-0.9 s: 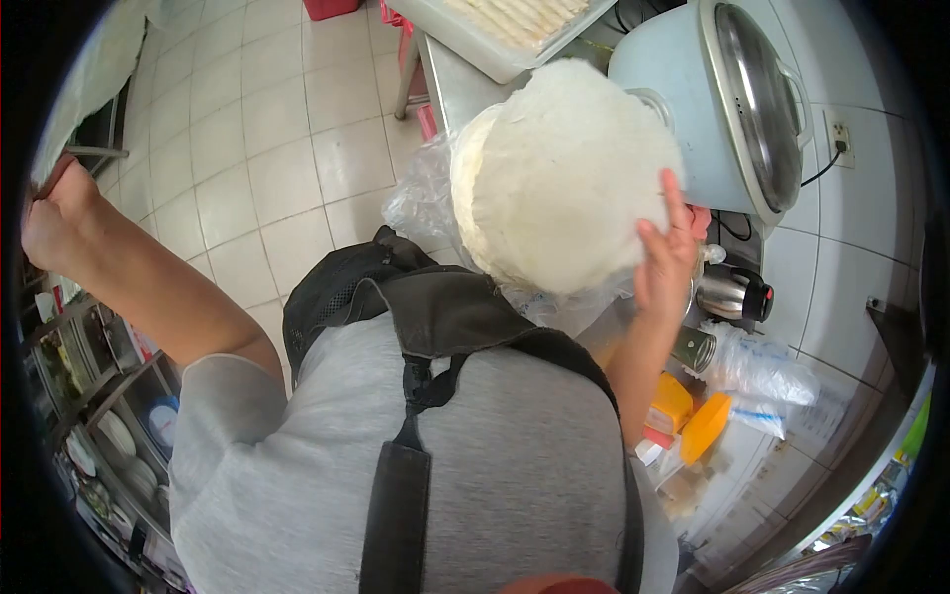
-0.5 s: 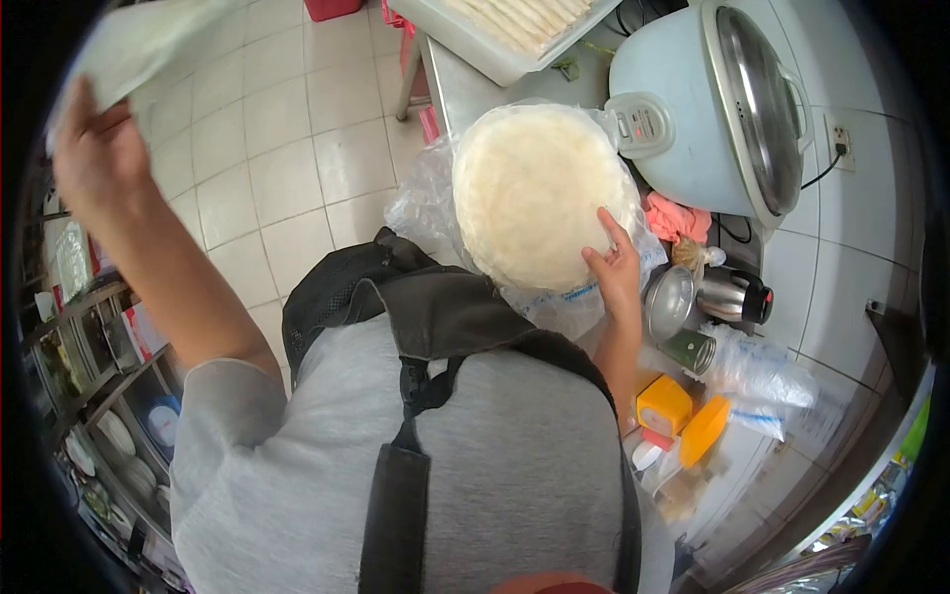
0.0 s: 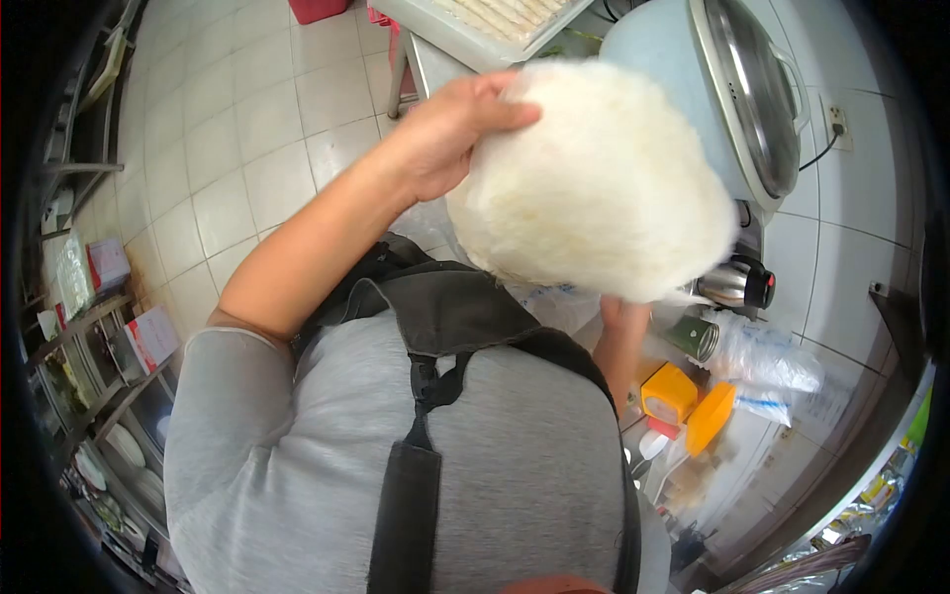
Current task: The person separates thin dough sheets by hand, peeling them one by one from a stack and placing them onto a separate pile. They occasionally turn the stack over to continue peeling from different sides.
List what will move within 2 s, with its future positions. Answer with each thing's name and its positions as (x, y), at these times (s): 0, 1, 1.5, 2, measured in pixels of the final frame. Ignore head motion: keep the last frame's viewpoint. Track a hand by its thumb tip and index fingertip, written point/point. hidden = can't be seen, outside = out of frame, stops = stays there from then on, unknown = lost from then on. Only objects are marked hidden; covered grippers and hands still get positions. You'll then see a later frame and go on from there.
thin round dough sheet: (601, 178) (545, 190) (551, 204) (539, 216)
left hand: (545, 107)/(563, 91) (495, 151)/(507, 152) (553, 196)/(555, 188) (552, 220)/(543, 205)
right hand: (642, 249)/(638, 225) (592, 217)/(614, 196) (574, 202)/(568, 192) (558, 217)/(548, 208)

